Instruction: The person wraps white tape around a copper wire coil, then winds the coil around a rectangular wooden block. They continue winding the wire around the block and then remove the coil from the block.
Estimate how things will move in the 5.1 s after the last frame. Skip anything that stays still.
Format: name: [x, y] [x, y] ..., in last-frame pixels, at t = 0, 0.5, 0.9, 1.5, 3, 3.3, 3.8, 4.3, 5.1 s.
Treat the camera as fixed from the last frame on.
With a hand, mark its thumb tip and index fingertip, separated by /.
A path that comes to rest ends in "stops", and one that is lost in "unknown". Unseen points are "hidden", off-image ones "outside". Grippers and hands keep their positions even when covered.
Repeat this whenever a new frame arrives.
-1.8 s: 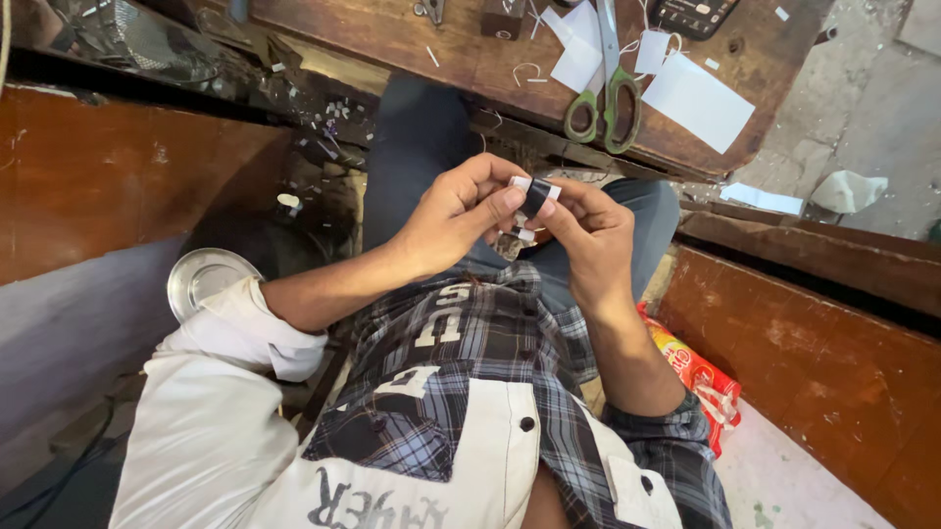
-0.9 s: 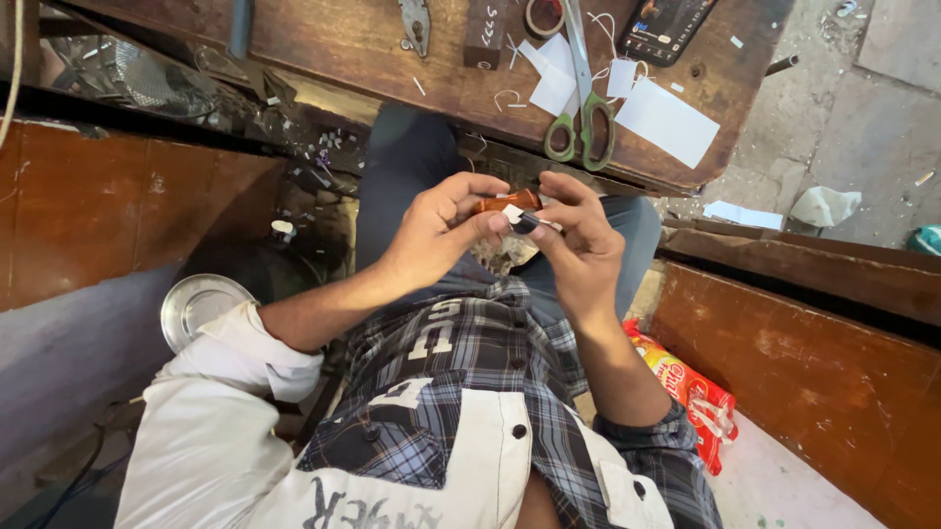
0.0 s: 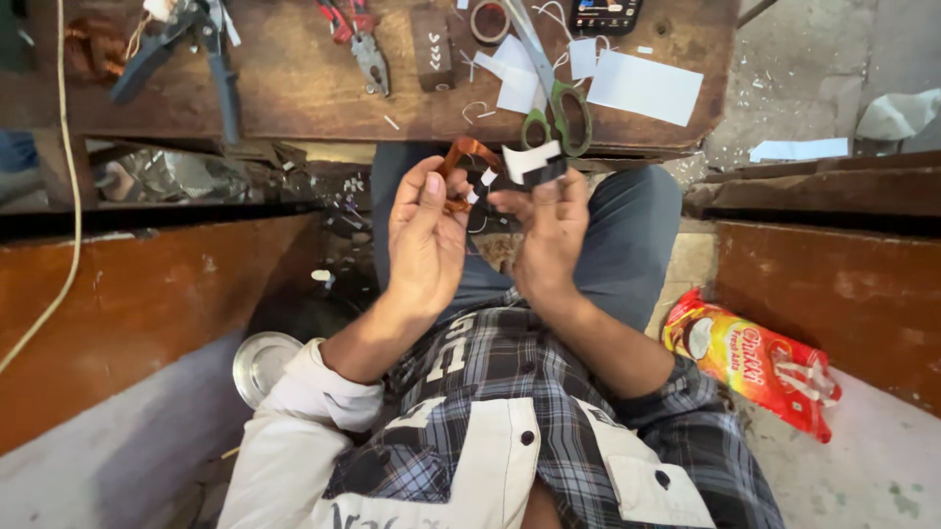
copper wire coil: [468, 173] [465, 174] [458, 170] [447, 185] [458, 198] [471, 208] [489, 240] [488, 226] [462, 205]
white paper strip with black tape: [534, 163] [538, 173] [503, 192] [514, 241] [469, 217] [471, 224] [489, 246] [487, 233] [471, 233]
left hand: [429, 181]/[438, 163] [429, 179]/[436, 164] [436, 181]/[435, 163] [439, 201]/[432, 172] [453, 214]/[434, 176] [461, 230]/[435, 164] [470, 245]/[460, 184] [465, 236]/[472, 196] [453, 225]/[441, 194]
right hand: [548, 185]/[542, 175] [558, 180]/[560, 170] [538, 201]/[543, 179] [550, 249]/[609, 202] [500, 222]/[485, 221] [504, 219]/[487, 212] [514, 252]/[497, 221] [509, 245]/[496, 243] [504, 246]/[488, 240]

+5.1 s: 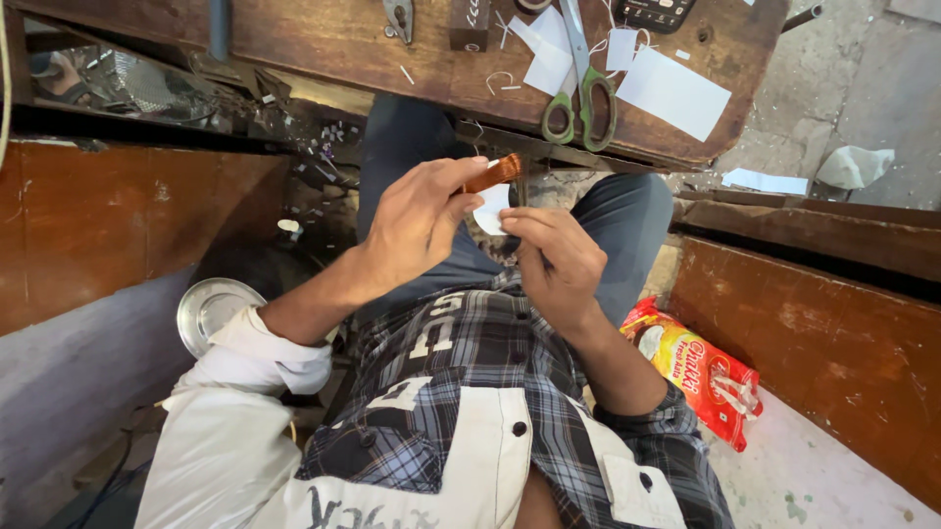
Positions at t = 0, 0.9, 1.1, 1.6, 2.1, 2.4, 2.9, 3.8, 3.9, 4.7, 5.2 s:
copper wire coil: [493, 176] [484, 208] [485, 214] [492, 199] [505, 231] [507, 233] [503, 226] [499, 247] [498, 247] [494, 246] [496, 240]
white paper strip with black tape: [493, 209] [493, 225] [492, 227] [496, 217] [500, 240] [504, 238] [503, 228] [501, 243] [501, 242] [486, 257] [499, 238]
left hand: [476, 197]/[476, 160] [454, 212]/[456, 175] [458, 212]/[465, 188] [462, 208]/[456, 156] [473, 223]/[488, 174] [481, 216]/[500, 179] [477, 210]/[495, 198] [476, 235]/[485, 232] [474, 235]/[486, 233] [474, 227]/[484, 225] [478, 221]/[490, 224]
right hand: [523, 228]/[511, 219] [529, 228]/[514, 226] [513, 231]/[506, 235] [523, 234]/[511, 231] [512, 232]/[553, 186] [510, 257]/[511, 211] [510, 238]/[509, 202] [510, 251]/[502, 225] [510, 250]/[503, 222] [506, 277]/[502, 222] [509, 247]/[510, 220]

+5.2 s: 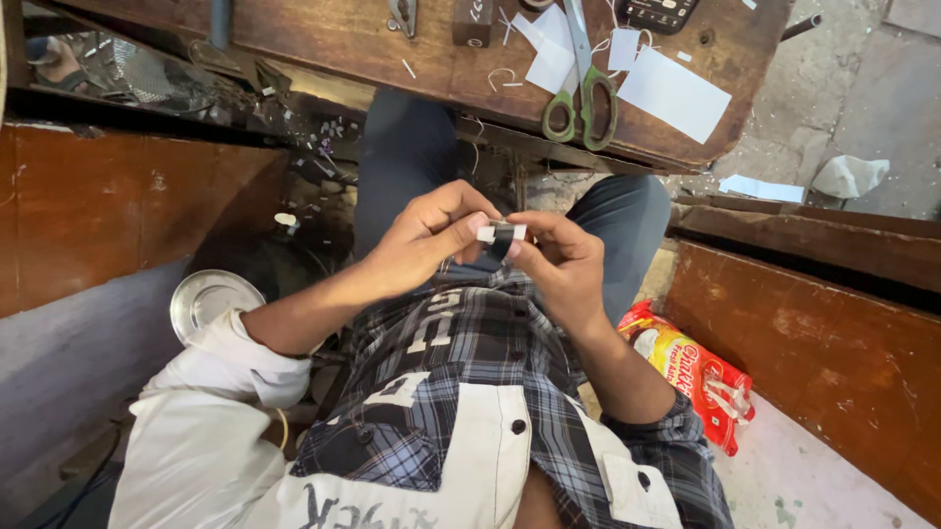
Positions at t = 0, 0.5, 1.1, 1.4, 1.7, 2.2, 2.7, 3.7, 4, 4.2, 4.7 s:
copper wire coil: [498, 238] [496, 233] [503, 242] [504, 240] [509, 238] [507, 243] [511, 239] [495, 225] [487, 222] [487, 220] [502, 254]
white paper strip with black tape: [501, 237] [507, 231] [507, 229] [510, 227] [514, 225] [516, 234] [515, 232] [500, 216] [503, 217] [502, 219] [499, 305]
left hand: [481, 218]/[493, 222] [490, 236]/[496, 210] [493, 233]/[494, 217] [495, 235]/[496, 229] [495, 236]/[498, 227] [491, 243]/[504, 224] [501, 239]/[500, 227] [476, 205]/[488, 210] [431, 219]/[492, 207] [456, 236]/[492, 210] [469, 289]/[493, 284]
right hand: [511, 246]/[512, 219] [514, 242]/[515, 216] [513, 243]/[513, 227] [521, 232]/[513, 225] [528, 228]/[519, 220] [524, 241]/[521, 228] [524, 238]/[524, 221] [508, 229]/[507, 218] [516, 225]/[513, 210] [515, 227]/[513, 211] [512, 280]/[497, 286]

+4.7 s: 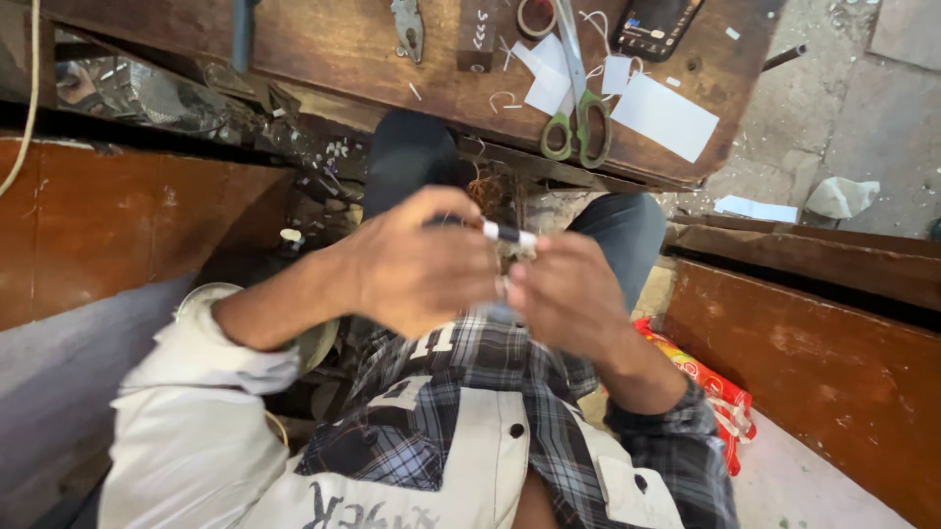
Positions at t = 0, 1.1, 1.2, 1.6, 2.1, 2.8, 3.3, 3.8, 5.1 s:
copper wire coil: [504, 262] [525, 240] [524, 239] [523, 226] [520, 227] [538, 233] [552, 238] [586, 245] [562, 268]
white paper strip with black tape: [501, 309] [528, 249] [530, 249] [524, 223] [521, 224] [550, 248] [573, 256] [608, 266] [570, 314]
left hand: [474, 292]/[496, 287] [510, 240]/[517, 228] [511, 238]/[517, 228] [501, 210]/[498, 209] [499, 223]/[500, 210] [541, 240]/[532, 231] [559, 249]/[556, 246] [582, 278]/[597, 243] [556, 306]/[514, 344]
right hand: [513, 287]/[499, 291] [537, 237]/[541, 226] [543, 234]/[542, 225] [524, 232]/[533, 205] [525, 230]/[529, 208] [564, 225]/[555, 222] [573, 227]/[567, 225] [604, 244]/[603, 237] [540, 290]/[573, 289]

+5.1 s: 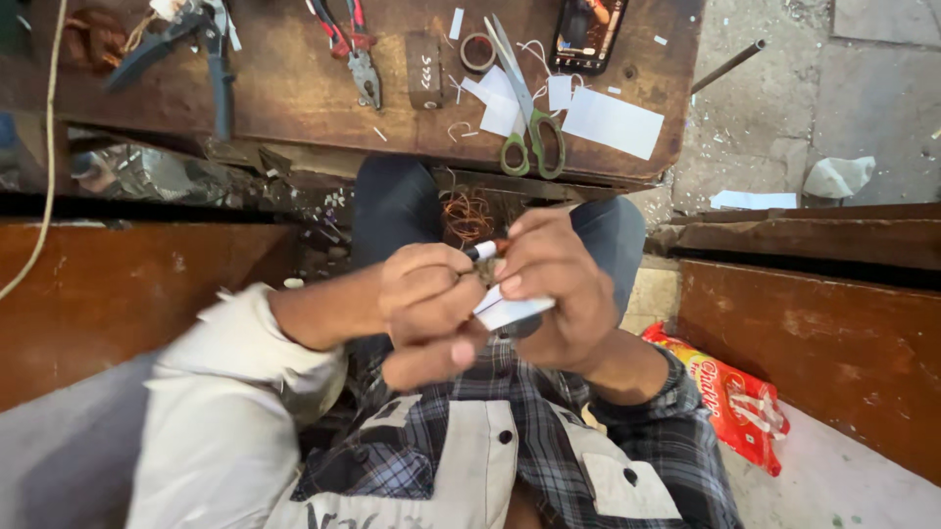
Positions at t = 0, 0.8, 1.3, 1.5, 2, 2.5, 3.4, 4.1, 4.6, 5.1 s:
copper wire coil: [497, 267] [501, 244] [477, 278] [468, 264] [471, 274] [458, 265] [461, 259] [454, 238] stops
white paper strip with black tape: [510, 309] [510, 242] [483, 246] [478, 238] [474, 245] [460, 245] [456, 240] [457, 220] [451, 220] [446, 213]
left hand: [494, 302]/[448, 339] [487, 271]/[481, 246] [437, 260]/[463, 237] [439, 259]/[463, 232] [445, 254]/[466, 235] [416, 251]/[444, 230] [456, 237]/[450, 231] [434, 209]/[435, 212] [432, 203]/[432, 210] [438, 206]/[440, 212]
right hand: [490, 292]/[513, 286] [524, 244]/[518, 240] [503, 259]/[487, 233] [496, 257]/[482, 220] [491, 247]/[480, 229] [490, 248]/[473, 232] [485, 251]/[474, 233] [454, 243]/[462, 236] [491, 194]/[504, 164] [451, 232]/[447, 211]

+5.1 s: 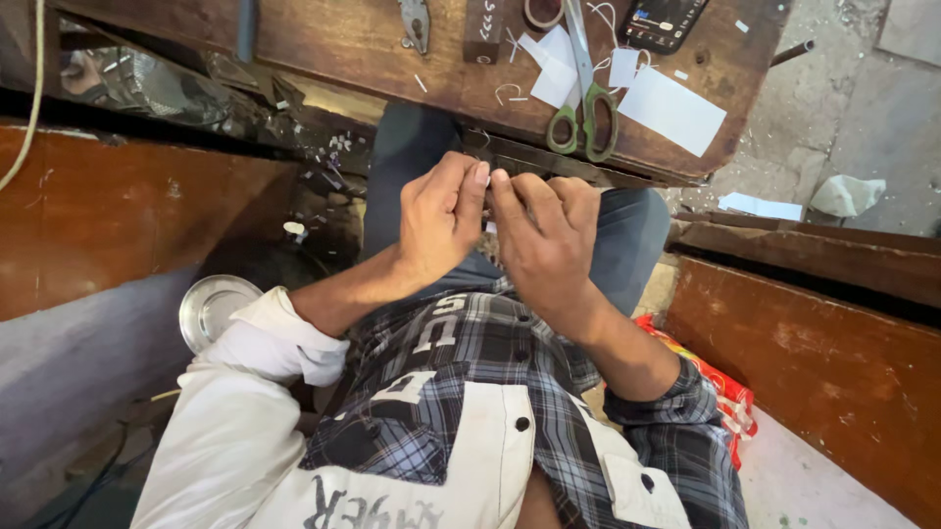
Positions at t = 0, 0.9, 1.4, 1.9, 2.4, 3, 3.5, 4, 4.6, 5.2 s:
copper wire coil: [491, 203] [515, 193] [511, 184] [508, 197] [512, 221] [504, 217] [479, 233] [498, 204] [514, 203] [511, 196]
white paper strip with black tape: [490, 176] [517, 172] [515, 163] [509, 171] [521, 205] [501, 191] [471, 223] [477, 208] [493, 210] [496, 194]
left hand: [481, 167]/[480, 175] [502, 145]/[488, 160] [501, 141]/[486, 155] [499, 147]/[484, 168] [513, 177]/[497, 190] [497, 175]/[484, 188] [466, 176]/[488, 159] [494, 196]/[504, 183] [495, 215]/[505, 197] [498, 206]/[500, 184]
right hand: [493, 199]/[496, 175] [521, 210]/[530, 163] [520, 186]/[527, 184] [522, 194]/[528, 181] [518, 219]/[494, 206] [508, 198]/[505, 190] [511, 237]/[503, 226] [533, 216]/[526, 182] [534, 211]/[530, 191] [522, 220]/[525, 199]

